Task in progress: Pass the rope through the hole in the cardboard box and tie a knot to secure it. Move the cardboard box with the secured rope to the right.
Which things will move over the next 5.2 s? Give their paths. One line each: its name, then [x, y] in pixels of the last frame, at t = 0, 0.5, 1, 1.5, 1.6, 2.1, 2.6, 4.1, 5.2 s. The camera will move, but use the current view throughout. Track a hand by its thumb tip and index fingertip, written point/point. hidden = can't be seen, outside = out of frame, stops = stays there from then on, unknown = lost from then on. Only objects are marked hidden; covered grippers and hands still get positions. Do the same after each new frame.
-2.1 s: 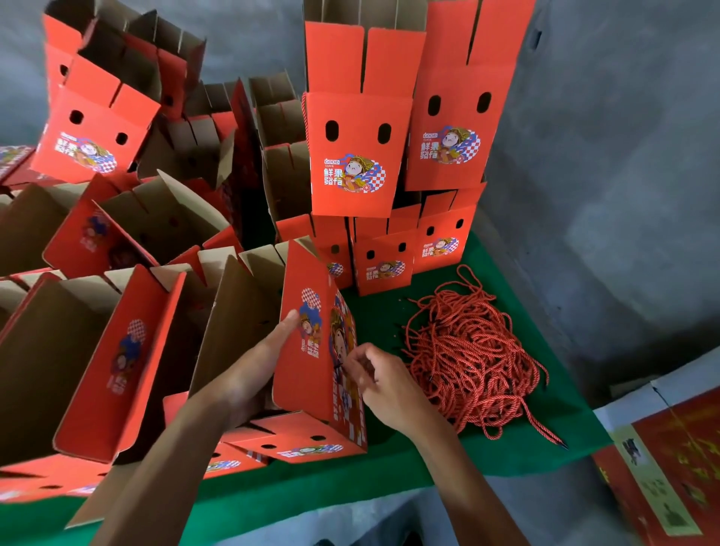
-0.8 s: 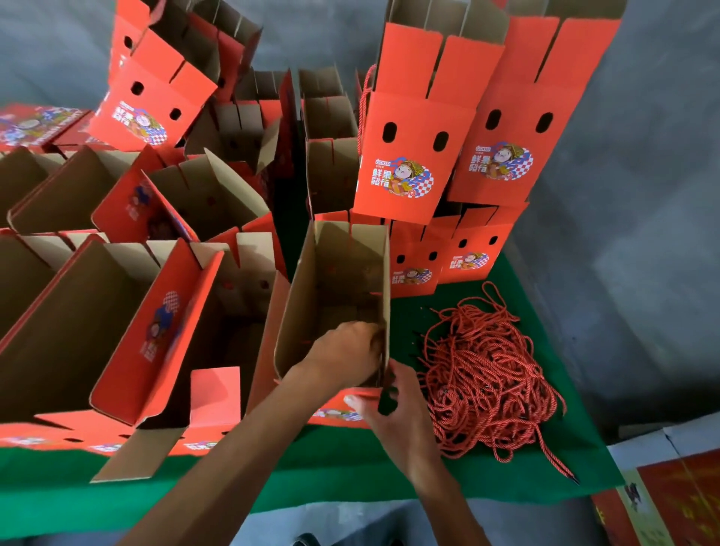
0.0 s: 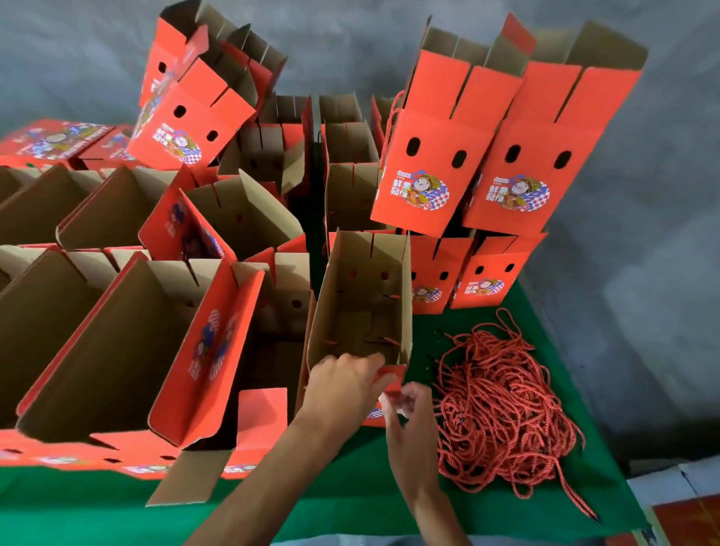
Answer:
red cardboard fruit box: [360, 321] [367, 317] [371, 314] [371, 309] [372, 309] [406, 318] [456, 251] [412, 86] [414, 106]
red cardboard fruit box: [259, 366] [259, 366] [259, 366] [259, 366] [259, 366] [259, 366] [259, 366] [259, 366] [306, 372]
left hand: [395, 368]/[377, 370] [406, 349]/[394, 348] [411, 344]/[399, 343] [419, 343]/[406, 343] [419, 346]/[407, 346] [465, 356]/[485, 355] [519, 311]/[541, 301] [383, 161]/[396, 117] [339, 375]/[331, 371]
right hand: [383, 392]/[394, 393] [367, 435]/[372, 407] [349, 460]/[356, 420] [358, 447]/[362, 404] [362, 448]/[364, 411] [409, 426]/[424, 410] [439, 367]/[442, 357] [410, 166]/[411, 131] [429, 402]/[432, 388]

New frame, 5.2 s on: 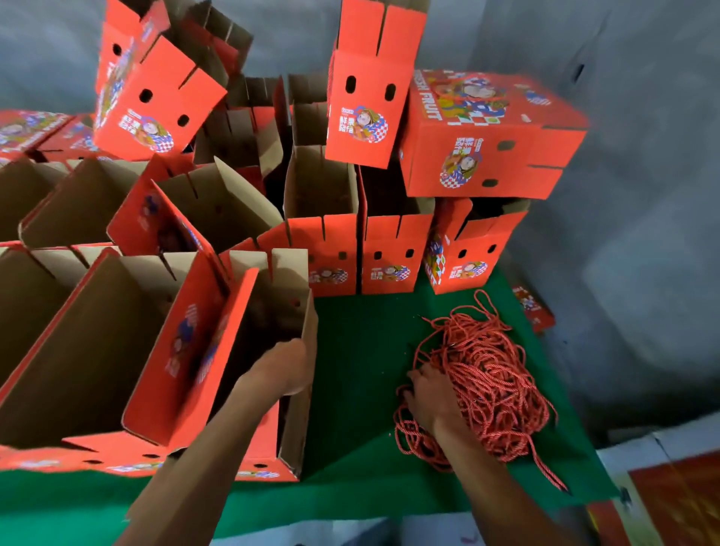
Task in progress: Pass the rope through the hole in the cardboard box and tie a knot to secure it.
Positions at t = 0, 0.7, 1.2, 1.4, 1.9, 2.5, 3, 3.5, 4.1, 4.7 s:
red cardboard fruit box: [264, 366] [276, 365] [275, 361] [284, 361] [291, 364] [283, 361] [285, 361] [283, 365] [286, 367] [292, 369]
short red rope: [419, 366] [394, 321] [404, 320] [386, 403] [370, 386] [394, 385] [381, 386] [382, 390] [383, 391] [395, 396]
left hand: [310, 364]/[303, 361] [335, 383]/[312, 313] [356, 371]/[352, 309] [365, 342]/[350, 298] [319, 297]/[320, 314] [303, 293]/[308, 313] [310, 283]/[313, 314] [306, 277]/[312, 314] [290, 275]/[316, 305] [320, 329]/[324, 343]
right hand: [405, 387]/[409, 372] [403, 327]/[390, 339] [409, 315]/[395, 318] [401, 326]/[391, 326] [359, 328]/[352, 344] [333, 330]/[330, 349] [332, 330]/[328, 346] [327, 337]/[329, 357] [330, 334]/[326, 356] [331, 348]/[328, 354]

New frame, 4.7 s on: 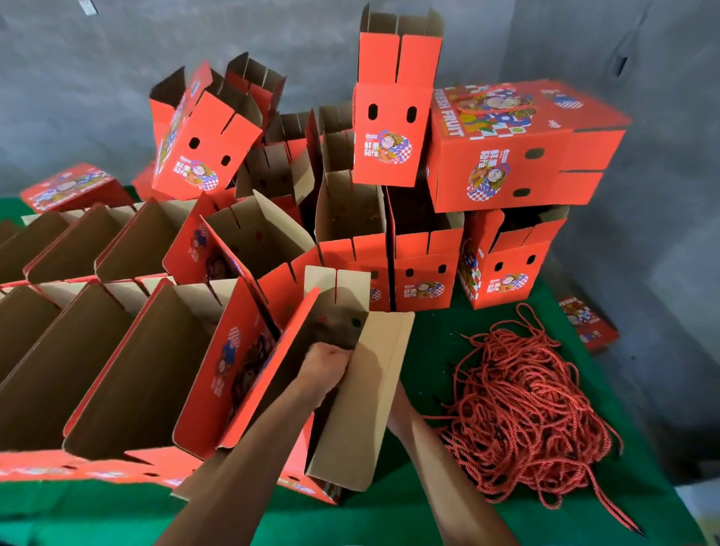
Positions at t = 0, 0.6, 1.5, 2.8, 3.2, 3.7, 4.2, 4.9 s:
red cardboard fruit box: [326, 388] [324, 385] [304, 381] [311, 380] [311, 378] [312, 378] [305, 372] [304, 381]
short red rope: [431, 418] [412, 415] [393, 410] [409, 424] [405, 419] [408, 432] [317, 339] hidden
left hand: [353, 349]/[357, 363] [400, 365]/[369, 337] [321, 416]/[326, 404] [318, 393]/[336, 388] [323, 344]/[333, 400] [318, 398]/[318, 404] [313, 390]/[317, 385] [284, 348]/[298, 332]
right hand: [365, 367]/[361, 374] [415, 339]/[405, 357] [422, 420]/[426, 406] [340, 414]/[335, 413] [340, 407]/[339, 413] [375, 399]/[353, 412] [387, 421]/[381, 408] [384, 387]/[378, 393]

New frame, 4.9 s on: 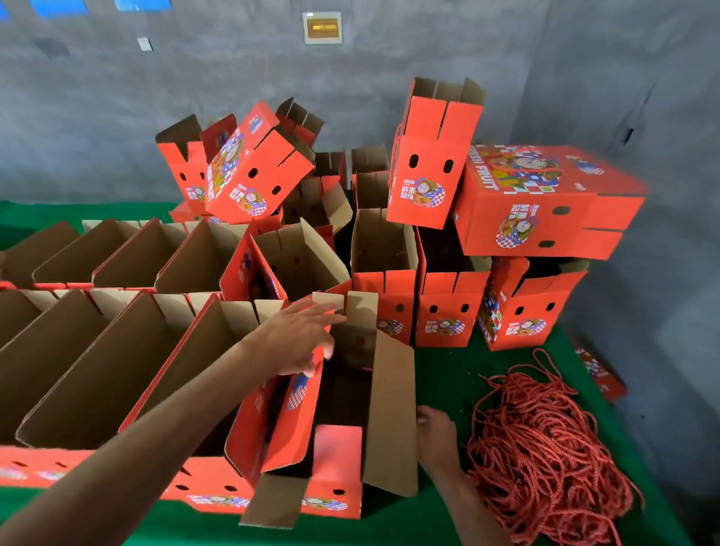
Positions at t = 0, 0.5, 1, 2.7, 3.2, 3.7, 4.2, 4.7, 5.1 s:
red cardboard fruit box: [338, 405] [440, 412] [417, 453] hidden hidden [350, 435] [357, 437] [360, 431] [352, 433]
short red rope: hidden hidden hidden [423, 413] [431, 392] [423, 439] [418, 441] [415, 425] [395, 440]
left hand: [321, 371]/[334, 357] [418, 352]/[410, 342] [444, 377]/[416, 363] unknown
right hand: [407, 420]/[401, 425] [550, 415]/[543, 410] [471, 401]/[466, 406] [422, 407]/[417, 415] [454, 410]/[444, 419] [456, 442]/[464, 427] [446, 478]/[452, 484] [427, 444]/[427, 445] [390, 449]/[392, 439]

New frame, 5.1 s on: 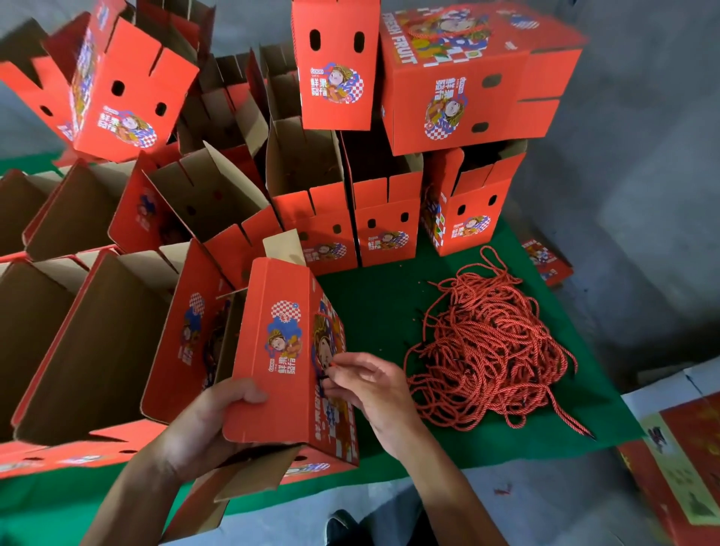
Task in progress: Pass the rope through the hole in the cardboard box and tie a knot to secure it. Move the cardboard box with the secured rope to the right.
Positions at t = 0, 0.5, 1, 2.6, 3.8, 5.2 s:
red cardboard fruit box: [287, 366] [288, 370] [295, 369] [282, 366] [293, 54] outside
short red rope: [335, 362] [334, 369] [343, 376] [309, 345] hidden hidden
left hand: [269, 398]/[284, 368] [275, 382]/[290, 365] [250, 343]/[313, 368] [220, 379]/[243, 376] [276, 147]/outside outside
right hand: [330, 373]/[333, 362] [335, 374]/[337, 364] [348, 382]/[346, 373] [305, 401]/[319, 355] [421, 88]/[401, 55] outside

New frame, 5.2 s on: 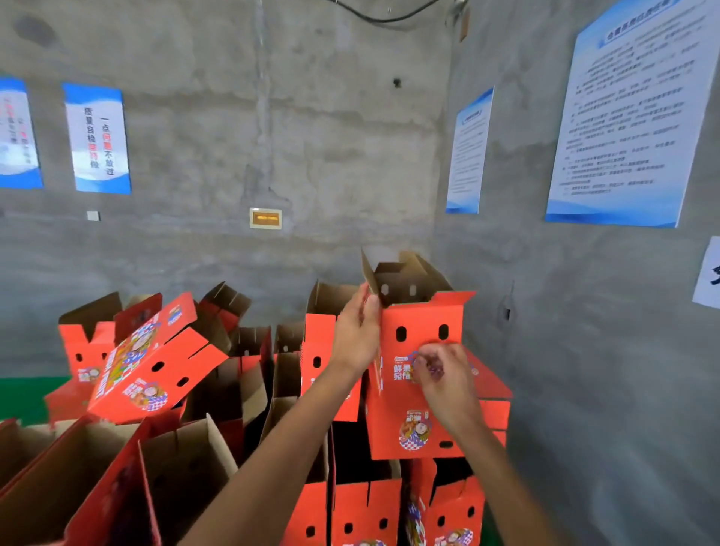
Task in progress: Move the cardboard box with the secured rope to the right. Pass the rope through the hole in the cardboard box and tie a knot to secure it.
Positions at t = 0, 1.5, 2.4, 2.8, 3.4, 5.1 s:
red cardboard fruit box: [414, 332] [397, 366] stops
left hand: [374, 296]/[371, 285] outside outside outside outside outside
right hand: [418, 365]/[418, 361] outside outside outside outside outside

